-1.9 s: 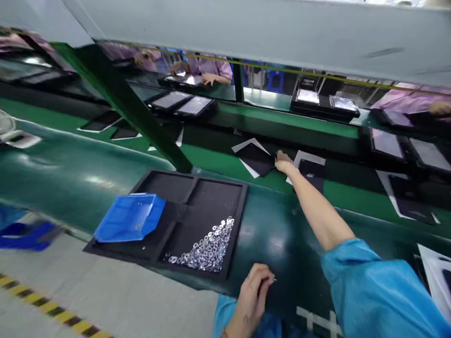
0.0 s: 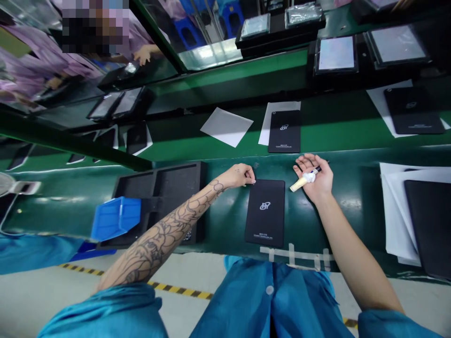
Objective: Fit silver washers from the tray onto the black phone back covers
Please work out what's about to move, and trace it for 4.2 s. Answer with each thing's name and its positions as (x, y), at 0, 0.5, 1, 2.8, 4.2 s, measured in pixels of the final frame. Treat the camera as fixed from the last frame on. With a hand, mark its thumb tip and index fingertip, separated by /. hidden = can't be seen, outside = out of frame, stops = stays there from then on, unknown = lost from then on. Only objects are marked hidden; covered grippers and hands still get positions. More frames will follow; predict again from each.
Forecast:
white paper sheet: hidden hidden hidden (383, 224) (406, 214)
black pressing tool with cream tip: (305, 179) (304, 175) (248, 172) (306, 225) outside
small silver washer: (254, 181) (255, 180) hidden (256, 113) (256, 113)
left hand: (254, 181)/(252, 181) (262, 175)/(257, 171) (178, 202)/(179, 199) (250, 230)/(253, 233) (250, 213)/(251, 212)
right hand: (316, 156)/(309, 158) (302, 155)/(310, 176) (235, 158)/(255, 176) (286, 220)/(295, 200) outside

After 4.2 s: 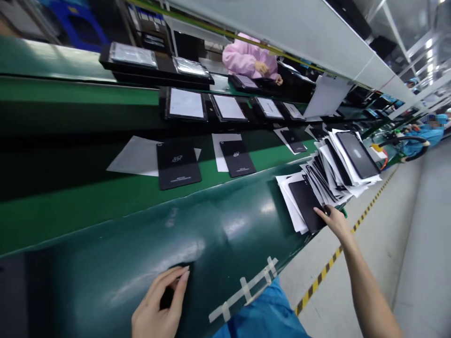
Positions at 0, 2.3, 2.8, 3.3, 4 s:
black phone back cover: (307, 204) (226, 228) (210, 243) (208, 245) (223, 263)
white paper sheet: (296, 202) (148, 275) stops
black pressing tool with cream tip: (327, 209) (238, 225) (227, 223) (218, 221) (243, 198)
right hand: (315, 208)/(322, 211) (238, 229)/(234, 223) (206, 231)/(200, 228) (216, 224)/(211, 213) (239, 177)/(235, 178)

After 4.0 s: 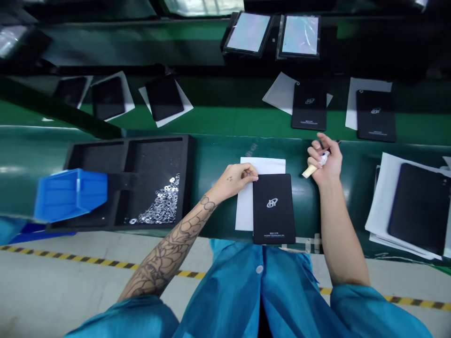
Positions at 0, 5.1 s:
black pressing tool with cream tip: (317, 163) (252, 175)
right hand: (324, 136)/(319, 136) (225, 174)/(244, 187)

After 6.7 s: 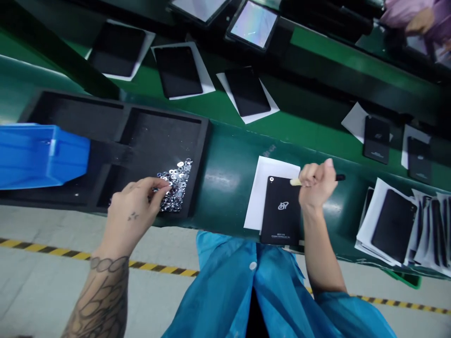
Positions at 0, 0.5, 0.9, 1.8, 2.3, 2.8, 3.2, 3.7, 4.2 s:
black phone back cover: (281, 212) (281, 212) (290, 196) (334, 136) stops
black phone back cover: (247, 91) (247, 91) (247, 91) (265, 95) (295, 86) (288, 202) (283, 206) stops
black pressing tool with cream tip: (317, 179) (321, 231) (313, 233) (290, 108) (329, 117) (272, 219) (309, 206) (337, 209) (338, 208)
small silver washer: hidden hidden (246, 179) (239, 181) (240, 180) (247, 175) (282, 173) stops
left hand: (167, 188)/(166, 188) (195, 194)/(196, 196) (240, 180)/(240, 182) (235, 181)/(237, 180) (235, 180)/(238, 180) (247, 176)/(247, 176) (281, 173)/(281, 174) (285, 172)/(283, 174) (282, 173)/(290, 165)
right hand: (328, 160)/(318, 186) (307, 225)/(305, 213) (278, 227)/(279, 201) (284, 112)/(288, 109) (324, 92)/(315, 101) (253, 227)/(260, 226) (306, 205)/(295, 196) (344, 192)/(339, 193) (348, 192)/(343, 200)

